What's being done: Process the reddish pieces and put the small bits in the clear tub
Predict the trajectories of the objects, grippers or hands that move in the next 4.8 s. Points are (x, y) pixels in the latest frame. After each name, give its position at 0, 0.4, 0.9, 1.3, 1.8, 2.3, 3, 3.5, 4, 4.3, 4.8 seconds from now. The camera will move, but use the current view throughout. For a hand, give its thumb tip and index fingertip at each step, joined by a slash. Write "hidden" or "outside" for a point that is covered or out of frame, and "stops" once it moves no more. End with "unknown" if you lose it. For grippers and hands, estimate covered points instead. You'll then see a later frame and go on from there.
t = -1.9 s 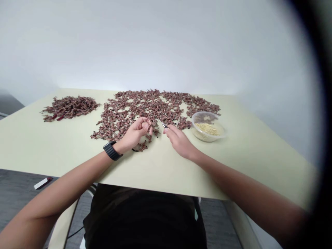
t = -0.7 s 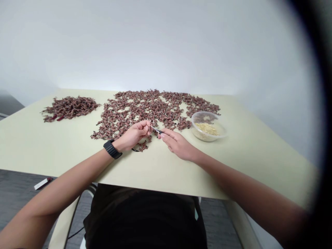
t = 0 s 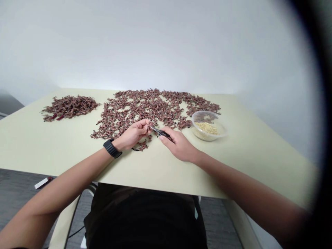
reddish beaded piece: (149, 127) (148, 125) (150, 125) (151, 129) (151, 129) (151, 126) (151, 123) (154, 124) (150, 121) (150, 120) (148, 122)
left hand: (152, 129)/(150, 129) (150, 126)/(150, 127) (152, 129)/(152, 129) (154, 134)/(152, 134) (153, 133)/(155, 134) (152, 125)/(155, 129) (155, 127)/(154, 120) (145, 128)/(156, 121) (148, 121)/(149, 108) (151, 123)/(153, 118) (152, 125)/(154, 121)
right hand: (161, 137)/(159, 137) (162, 133)/(160, 141) (163, 134)/(163, 133) (161, 138)/(161, 130) (160, 137)/(161, 130) (161, 135)/(162, 127) (159, 134)/(158, 136) (159, 131)/(158, 141) (162, 131)/(160, 136) stops

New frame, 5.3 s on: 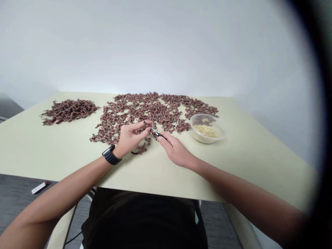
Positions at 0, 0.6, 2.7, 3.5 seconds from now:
reddish beaded piece: (148, 126) (154, 129) stops
left hand: (150, 130)/(152, 123) (149, 138)/(156, 131) (152, 132)/(151, 121) (151, 130)/(157, 125)
right hand: (160, 138)/(159, 142) (159, 137)/(160, 144) (162, 134)/(161, 139) (161, 139)/(161, 132)

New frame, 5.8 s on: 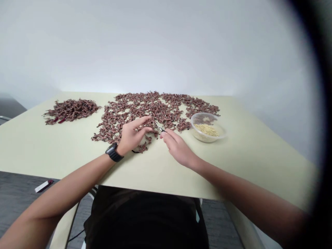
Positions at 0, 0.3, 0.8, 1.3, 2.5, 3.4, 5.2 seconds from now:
left hand: (150, 129)/(152, 118) (152, 127)/(154, 120) (154, 131)/(156, 121) (156, 132)/(154, 120) (151, 128)/(151, 118) (156, 132)/(155, 122) (106, 104)/(92, 90)

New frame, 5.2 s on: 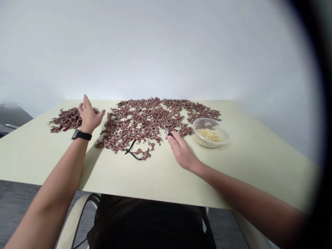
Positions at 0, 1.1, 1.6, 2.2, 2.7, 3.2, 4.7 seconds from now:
black-handled pliers: (169, 133) (171, 145) stops
thin gold pin: hidden hidden hidden hidden (180, 126) (161, 145) (164, 138)
left hand: (109, 111)/(96, 98) (126, 122)/(126, 123) (126, 122)/(126, 123) (126, 122)/(126, 123) (146, 130)/(147, 127) (158, 146)/(162, 145) (155, 139)/(158, 131)
right hand: (169, 136)/(168, 141) (166, 149)/(169, 140) (202, 124)/(201, 127) (204, 130)/(204, 133) (180, 126)/(180, 130) (162, 147)/(163, 149) (163, 144)/(165, 148)

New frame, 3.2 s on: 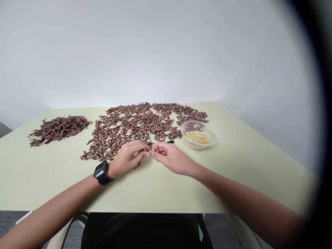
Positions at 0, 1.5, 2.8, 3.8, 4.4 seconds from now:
thin gold pin: (151, 152) (154, 145) (154, 146) (154, 144) (154, 147)
reddish beaded piece: hidden hidden (140, 136) (150, 147) (152, 149)
left hand: (148, 153)/(152, 152) (145, 146)/(148, 137) (140, 136)/(140, 137) (151, 150)/(149, 148) (153, 152)/(153, 149)
right hand: (152, 155)/(153, 156) (153, 151)/(155, 154) (156, 151)/(156, 154) (156, 141)/(158, 143) (156, 148)/(156, 150)

